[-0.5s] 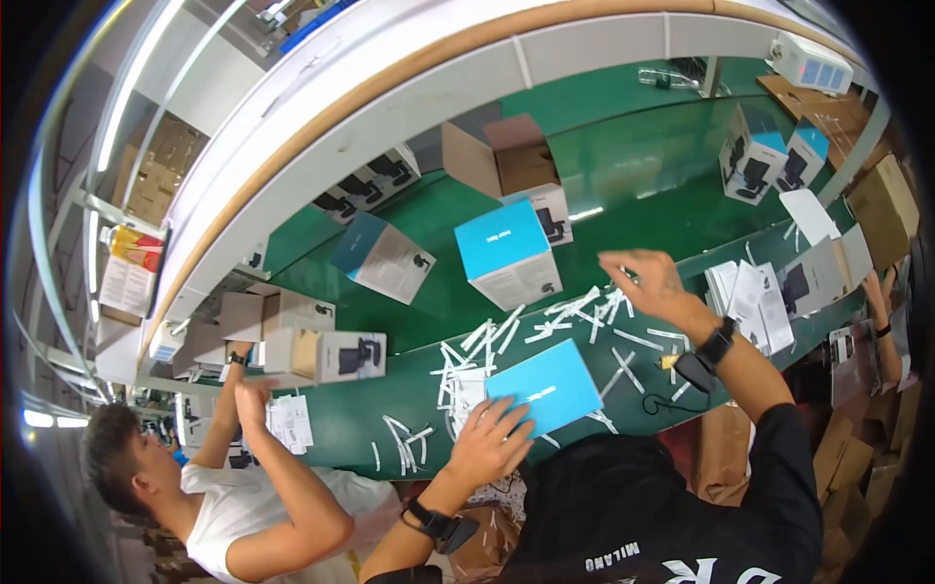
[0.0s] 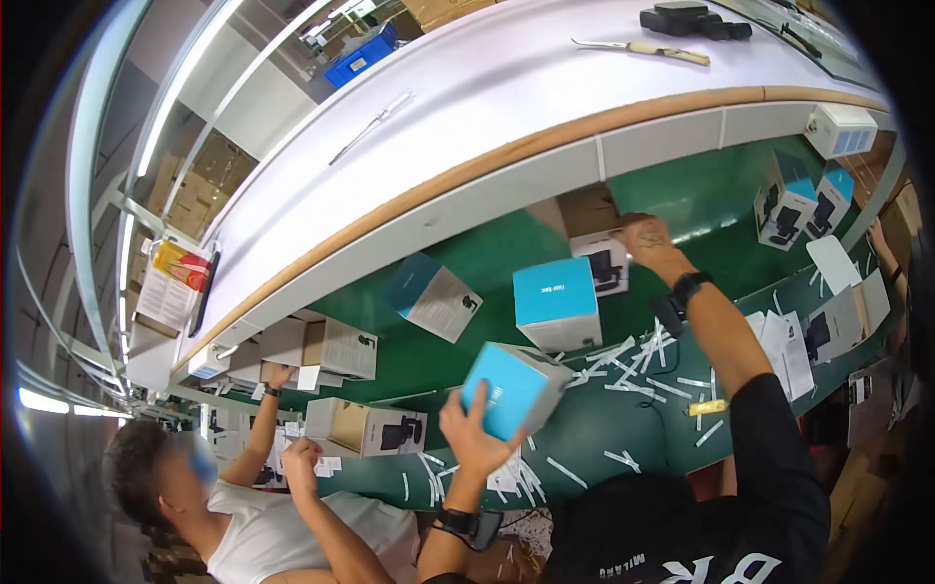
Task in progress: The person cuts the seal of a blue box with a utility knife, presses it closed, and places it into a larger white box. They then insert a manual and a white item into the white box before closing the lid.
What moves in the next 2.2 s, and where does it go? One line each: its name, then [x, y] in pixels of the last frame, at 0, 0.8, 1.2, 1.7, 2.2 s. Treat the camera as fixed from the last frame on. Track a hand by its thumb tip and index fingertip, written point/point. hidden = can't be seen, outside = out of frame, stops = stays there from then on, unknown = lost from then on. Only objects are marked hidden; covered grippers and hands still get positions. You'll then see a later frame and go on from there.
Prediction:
closed blue-topped product box: [513, 391] [492, 316] stops
open white box with cardboard insert: [595, 244] [624, 373] [554, 416] [587, 436] [600, 437]
white paper manual: [779, 352] [779, 352] [779, 352] [766, 359] [598, 492]
left hand: [525, 430]/[493, 380] [568, 422]/[540, 389] [558, 461]/[551, 451] [542, 461]/[541, 451] [547, 483]/[548, 472]
right hand: [621, 236]/[629, 226] [611, 410]/[619, 408] [625, 459]/[628, 453] [760, 379]/[766, 368] [664, 475]/[657, 466]

